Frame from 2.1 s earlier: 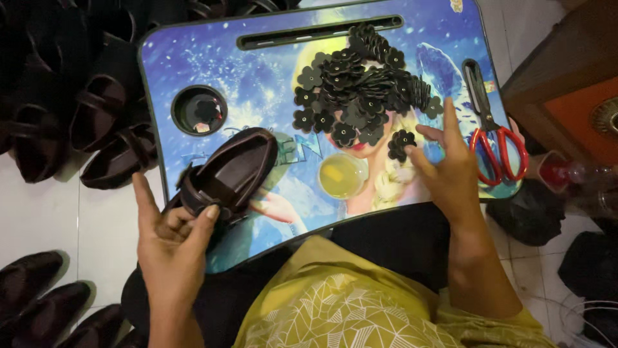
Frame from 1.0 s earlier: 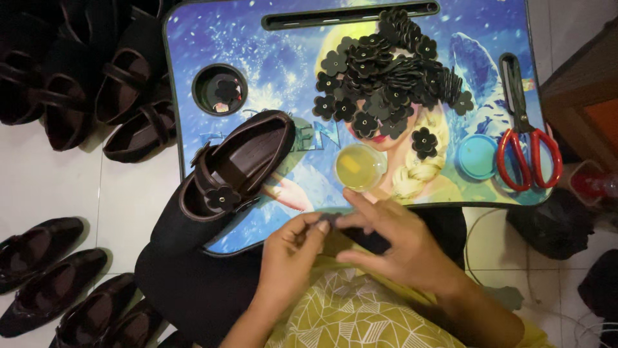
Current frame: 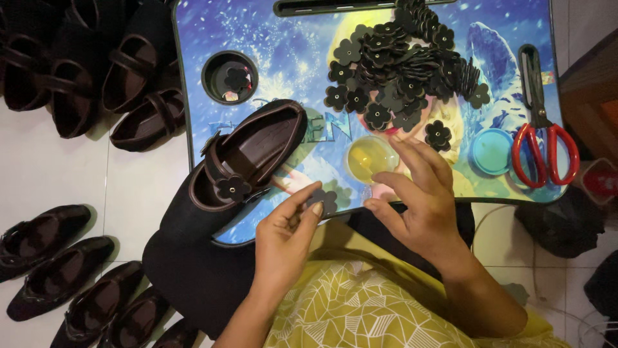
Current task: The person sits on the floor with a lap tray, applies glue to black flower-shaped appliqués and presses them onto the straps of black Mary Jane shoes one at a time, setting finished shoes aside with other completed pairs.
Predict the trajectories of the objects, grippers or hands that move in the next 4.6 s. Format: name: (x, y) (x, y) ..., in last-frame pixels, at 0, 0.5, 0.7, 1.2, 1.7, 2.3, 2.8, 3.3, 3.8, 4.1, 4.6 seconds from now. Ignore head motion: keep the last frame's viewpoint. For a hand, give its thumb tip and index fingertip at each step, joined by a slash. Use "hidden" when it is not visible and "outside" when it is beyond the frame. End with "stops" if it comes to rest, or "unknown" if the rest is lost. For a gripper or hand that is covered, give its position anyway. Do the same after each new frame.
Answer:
black Mary Jane shoe: (236, 169) (236, 169) (236, 169) (236, 169) (236, 169) (236, 169) (236, 169) (248, 161) (248, 182) (249, 185) (252, 185)
black flower appliqué: (323, 202) (336, 200) (341, 204) (339, 207) (335, 207) (327, 220) (289, 188) (261, 153) (267, 152) (268, 156) (267, 158)
left hand: (319, 209)/(318, 187) (322, 210)/(315, 174) (326, 216)/(316, 175) (321, 218)/(298, 170) (316, 214)/(293, 169) (306, 225)/(288, 176) (223, 196)/(226, 194) (216, 149)/(217, 130) (247, 188)/(231, 153) stops
right hand: (366, 201)/(378, 177) (374, 222)/(367, 205) (361, 221)/(340, 201) (358, 220)/(335, 206) (359, 224)/(337, 214) (351, 211)/(358, 191) (311, 189)/(308, 127) (268, 146)/(252, 81) (296, 170)/(268, 106) (298, 181)/(277, 114) (298, 184)/(278, 116)

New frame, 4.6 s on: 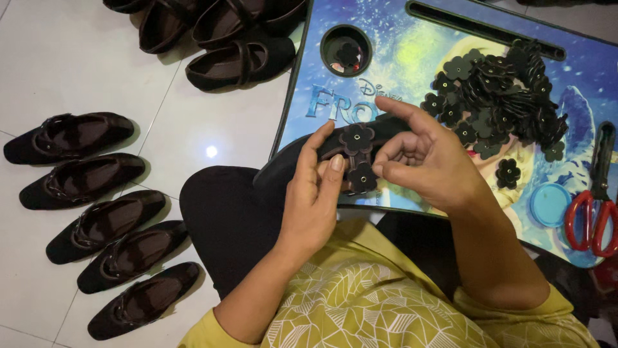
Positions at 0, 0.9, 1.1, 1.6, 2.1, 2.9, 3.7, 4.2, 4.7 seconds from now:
black flower appliqué: (356, 138) (353, 134) (353, 135) (354, 136) (354, 137) (358, 142) hidden hidden (347, 129)
left hand: (339, 160)/(330, 125) (339, 159)/(328, 124) (350, 167)/(327, 125) (358, 173)/(329, 124) (357, 172)/(329, 123) (358, 176)/(341, 141) (358, 176)/(336, 135) (351, 144)/(334, 112) (340, 119)/(333, 102)
right hand: (380, 171)/(380, 105) (383, 172)/(405, 122) (381, 174)/(406, 121) (380, 172)/(405, 118) (378, 172)/(401, 121) (378, 181)/(404, 127) (368, 151)/(368, 131) (368, 134)/(363, 91) (336, 159)/(402, 90)

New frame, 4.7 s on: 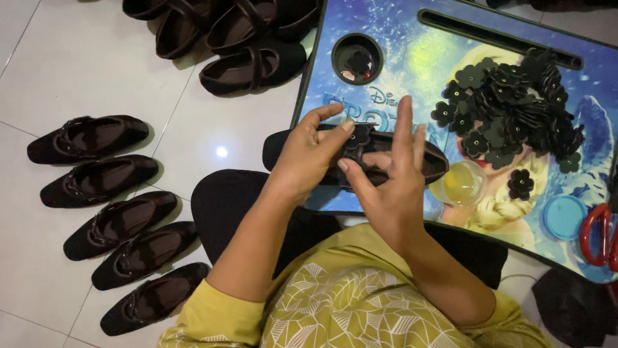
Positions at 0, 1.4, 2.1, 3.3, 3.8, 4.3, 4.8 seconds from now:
black Mary Jane shoe: (355, 155) (351, 153) (346, 153) (324, 144) (146, 99) (67, 107) (79, 106)
black flower appliqué: (356, 136) (376, 129) hidden (319, 140) (109, 85) (18, 96) (27, 91)
left hand: (349, 126)/(343, 109) (395, 91)/(383, 55) (339, 146)/(342, 123) (330, 204)/(325, 181) (153, 111)/(162, 105) (52, 71)/(74, 101) (128, 65)/(64, 55)
right hand: (346, 166)/(412, 100) (357, 233)/(401, 170) (364, 142)/(381, 96) (363, 183)/(424, 121) (330, 183)/(379, 131) (352, 186)/(375, 147) (344, 198)/(389, 163)

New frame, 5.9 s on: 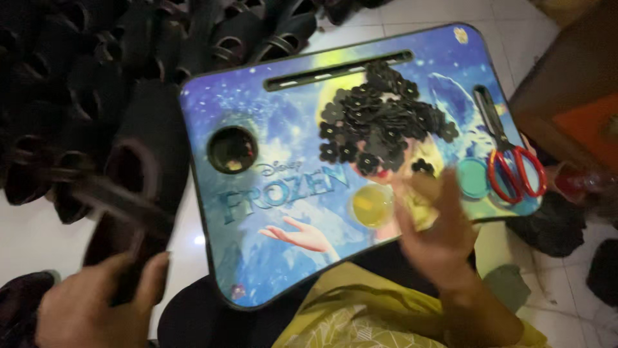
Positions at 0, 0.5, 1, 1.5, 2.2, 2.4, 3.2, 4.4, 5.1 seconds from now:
black Mary Jane shoe: (133, 189) (268, 194) (264, 198) (264, 198) (264, 198) (264, 198) (264, 198) (264, 198) (263, 233)
black flower appliqué: (422, 168) (422, 171) (401, 219) (328, 248) (339, 237) (345, 237) (358, 254) (342, 271) (287, 286)
left hand: (164, 266)/(129, 261) (265, 243)/(246, 225) (371, 254)/(370, 241) (325, 253)/(323, 237) (329, 246)/(324, 220) (333, 245)/(326, 217) (342, 260)/(329, 222) (316, 259)/(299, 222) (273, 280)/(258, 271)
right hand: (397, 201)/(450, 165) (414, 179)/(456, 131) (405, 228)/(436, 205) (359, 239)/(364, 207) (369, 247)/(382, 227) (384, 257)/(383, 243) (380, 253)/(363, 244) (360, 258)/(361, 248) (309, 273)/(291, 212)

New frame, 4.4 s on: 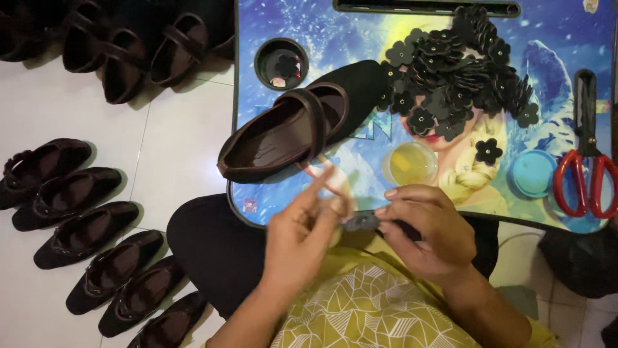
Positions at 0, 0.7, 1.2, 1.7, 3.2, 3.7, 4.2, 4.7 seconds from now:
black Mary Jane shoe: (301, 122) (291, 157) (284, 149) (283, 149) (282, 149) (281, 139) (296, 153) (302, 161)
black flower appliqué: (361, 221) (306, 213) (291, 203) (290, 196) (286, 194) (288, 165) hidden hidden
left hand: (337, 203)/(330, 161) (288, 206)/(276, 194) (248, 204)/(268, 192) (293, 208)/(276, 193) (288, 201)/(273, 203) (279, 161)/(267, 165) (321, 186)/(300, 183) (329, 179)/(310, 199)
right hand: (383, 217)/(390, 204) (326, 212)/(328, 142) (312, 204)/(312, 140) (311, 199)/(309, 137) (301, 201)/(299, 140) (336, 202)/(356, 146) (389, 231)/(418, 177) (414, 245)/(445, 196)

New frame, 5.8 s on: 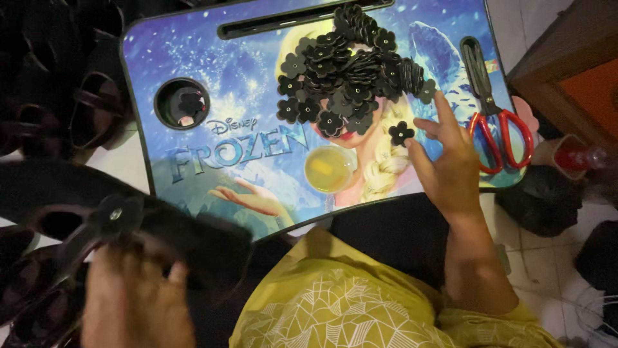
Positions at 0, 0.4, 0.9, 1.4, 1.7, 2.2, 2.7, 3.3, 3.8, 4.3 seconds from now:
black Mary Jane shoe: (111, 224) (172, 176) stops
black flower appliqué: (115, 216) (139, 180) (165, 140) stops
black flower appliqué: (401, 133) (400, 133) (334, 213) (295, 229) (283, 218) (287, 215) (304, 223) (304, 226) (306, 230) (298, 225)
left hand: (104, 251)/(119, 221) (194, 137)/(174, 118) (338, 222)/(338, 208) (278, 229)/(289, 221) (280, 229)/(265, 200) (275, 224)/(270, 199) (286, 233)/(282, 200) (284, 234)/(277, 197) (286, 236)/(279, 198) (277, 231)/(270, 196)
right hand: (410, 144)/(441, 96) (401, 138)/(421, 86) (354, 208)/(364, 150) (321, 202)/(326, 169) (333, 208)/(341, 181) (335, 238)/(339, 215) (325, 234)/(305, 226) (324, 231)/(306, 221) (320, 237)/(298, 227) (317, 249)/(294, 235)

